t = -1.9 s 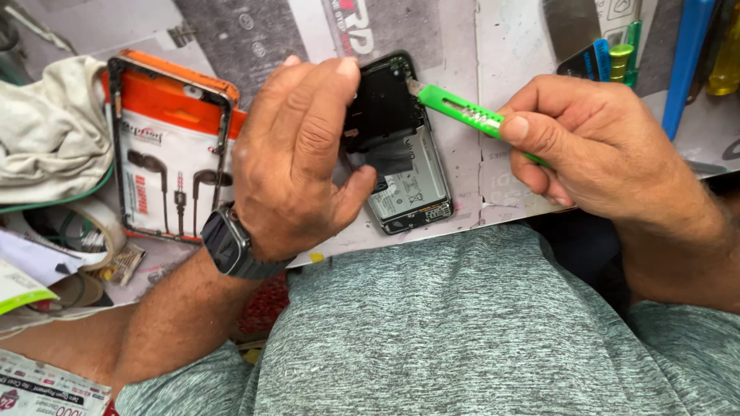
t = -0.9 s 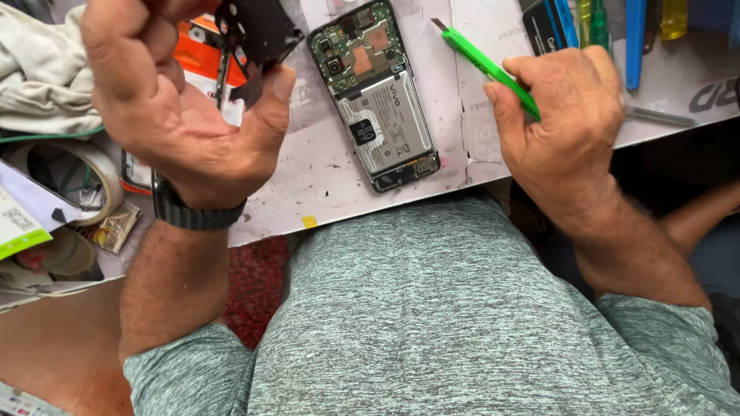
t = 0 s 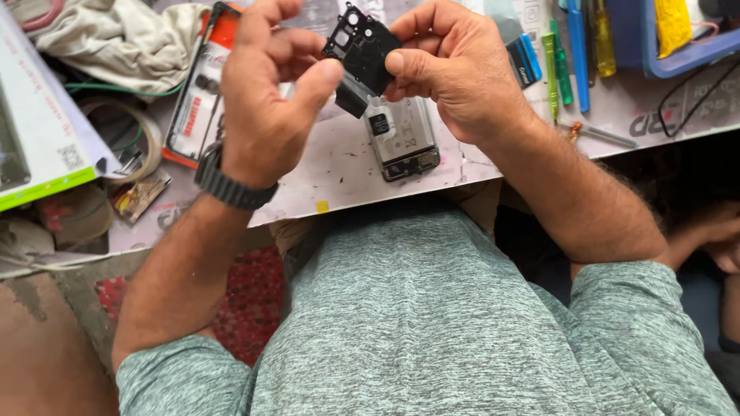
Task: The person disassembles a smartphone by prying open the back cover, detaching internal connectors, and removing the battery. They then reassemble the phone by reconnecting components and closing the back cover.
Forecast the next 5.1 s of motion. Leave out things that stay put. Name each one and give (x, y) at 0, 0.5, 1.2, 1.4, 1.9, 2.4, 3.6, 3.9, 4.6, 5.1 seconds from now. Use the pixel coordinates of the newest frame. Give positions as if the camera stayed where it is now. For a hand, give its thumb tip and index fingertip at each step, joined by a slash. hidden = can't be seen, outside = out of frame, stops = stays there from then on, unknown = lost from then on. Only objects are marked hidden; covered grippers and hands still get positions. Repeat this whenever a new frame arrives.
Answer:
opened Vivo smartphone: (397, 113) (397, 113) (397, 113) (397, 113) (399, 93) (405, 103) (404, 83) (388, 89) (390, 77) (391, 82)
black motherboard cover plate: (363, 52) (323, 70) (231, 81) (231, 81) (231, 81) (254, 84) (224, 68) (243, 54) stops
black phone frame: (206, 87) (206, 87) (206, 87) (206, 87) (206, 87) (260, 91) (236, 82) (228, 66) (240, 72) (240, 72)
orange and white earphone packet: (206, 92) (206, 92) (206, 92) (206, 92) (206, 92) (274, 86) (242, 86) (237, 78) stops
small black speaker cover: (410, 165) (410, 165) (410, 165) (410, 165) (410, 165) (421, 165) (415, 159) (409, 159) (401, 148) (407, 150)
left hand: (334, 71)/(298, 11) (209, 52)/(197, 62) (365, 165)/(352, 128) (382, 171)/(369, 123) (379, 175)/(370, 123) (253, 131)/(270, 107) (261, 126)/(218, 90) (291, 121)/(240, 63) (376, 80)/(386, 58) (372, 97)/(384, 56)
right hand: (396, 58)/(394, 36) (344, 61)/(342, 48) (430, 105)/(442, 84) (406, 125)/(432, 89) (419, 114)/(434, 95) (437, 113)/(439, 100) (429, 109)/(435, 92) (427, 108)/(431, 92) (428, 95)/(427, 78) (437, 105)/(431, 76)

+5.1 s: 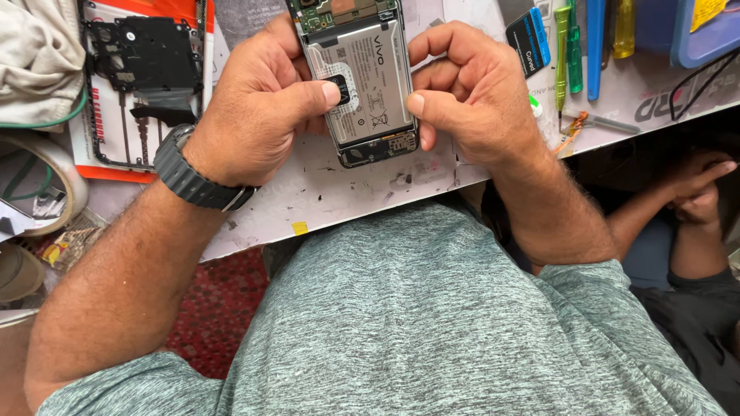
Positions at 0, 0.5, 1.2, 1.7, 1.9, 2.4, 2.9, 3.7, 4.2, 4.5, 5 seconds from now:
opened Vivo smartphone: (354, 64) (354, 54) (356, 58) (355, 59) (353, 63) (352, 62) (352, 65) (354, 66) (356, 66) (355, 65) (357, 85)
small black speaker cover: (379, 149) (376, 144) (374, 149) (368, 152) (366, 157) stops
left hand: (332, 92)/(344, 35) (334, 95)/(350, 31) (337, 99)/(349, 46) (334, 86)/(346, 27) (332, 79)/(346, 24) (321, 64)/(346, 35) (321, 66)/(348, 32) (324, 63)/(349, 28) (324, 64)/(352, 30) (324, 65)/(348, 32) (333, 79)/(333, 74)
right hand: (414, 96)/(404, 58) (410, 100)/(406, 62) (410, 106)/(410, 72) (409, 106)/(410, 73) (408, 108)/(408, 76) (406, 111)/(407, 82) (404, 114)/(405, 85) (406, 116)/(407, 87) (409, 117)/(409, 89) (411, 109)/(409, 88) (418, 102)/(407, 78)

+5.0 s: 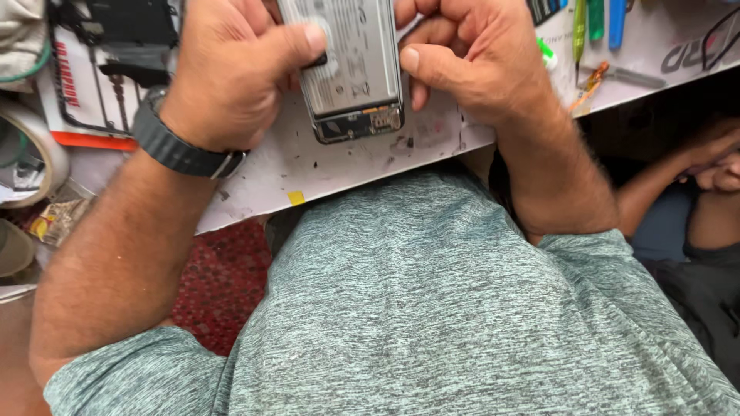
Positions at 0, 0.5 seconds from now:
small black speaker cover: (358, 124) (353, 110)
left hand: (318, 35)/(318, 29) (299, 20)/(292, 25)
right hand: (412, 56)/(399, 31) (407, 85)/(405, 55)

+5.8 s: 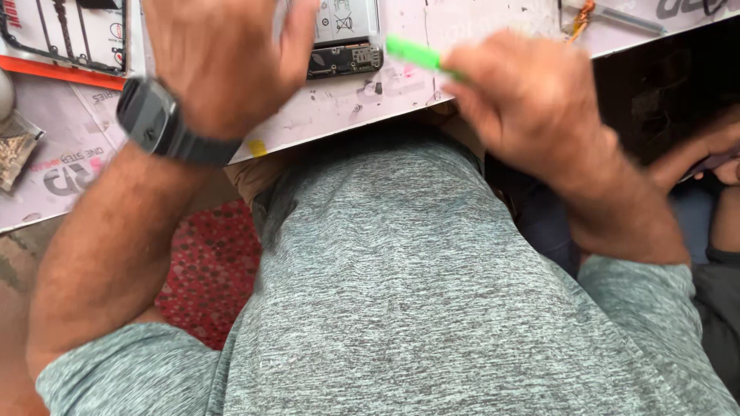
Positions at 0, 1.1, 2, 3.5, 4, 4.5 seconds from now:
opened Vivo smartphone: (342, 23) (349, 17) (354, 8) outside stops
green utility knife: (430, 60) (414, 86) (419, 80) hidden hidden hidden
black phone frame: (67, 25) (67, 25) (67, 25) outside outside outside
orange and white earphone packet: (64, 37) (64, 37) (64, 37) hidden (116, 4) outside
small black speaker cover: (345, 60) (345, 60) (345, 60) outside hidden hidden
right hand: (445, 79)/(457, 62) (433, 106)/(421, 88) (431, 102)/(433, 81) outside unknown

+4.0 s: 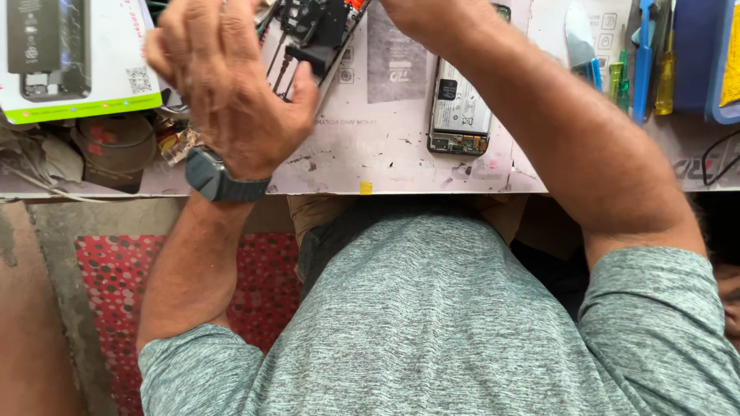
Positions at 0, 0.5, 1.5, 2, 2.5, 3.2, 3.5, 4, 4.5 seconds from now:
opened Vivo smartphone: (464, 87) (464, 87) (438, 96) (453, 91) (480, 70) stops
black motherboard cover plate: (318, 25) (322, 6) stops
black phone frame: (306, 40) (317, 18) stops
orange and white earphone packet: (314, 52) (303, 28) stops
left hand: (298, 73)/(256, 5) (374, 143)/(382, 100) (402, 145)/(406, 102) (438, 108)/(421, 52) (476, 80)/(478, 48) (472, 86)/(472, 55) (470, 89)/(473, 50) (470, 82)/(471, 20) (469, 84)/(476, 16)

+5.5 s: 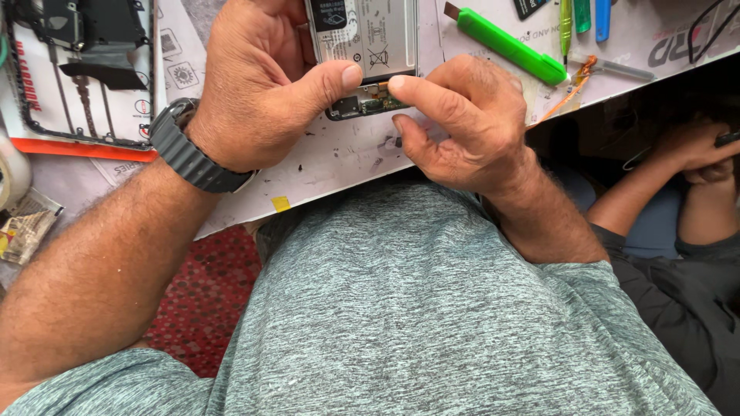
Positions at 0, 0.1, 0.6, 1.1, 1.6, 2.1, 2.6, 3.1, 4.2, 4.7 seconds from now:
opened Vivo smartphone: (364, 30) (364, 31) (360, 36) (363, 34) (364, 35) (370, 11) (384, 16) (368, 26) (372, 8) (371, 7)
left hand: (359, 74)/(342, 16) (357, 75)/(342, 21) (352, 78)/(337, 22) (354, 76)/(336, 18) (354, 80)/(343, 20) (364, 77)/outside (350, 58)/outside (363, 93)/outside (384, 100)/outside (397, 86)/outside
right hand: (402, 112)/(400, 85) (399, 112)/(404, 87) (394, 113)/(423, 98) (395, 112)/(426, 94) (395, 110)/(426, 92) (403, 90)/(434, 9) (402, 80)/outside (396, 94)/outside (394, 18)/(397, 6) (402, 7)/outside

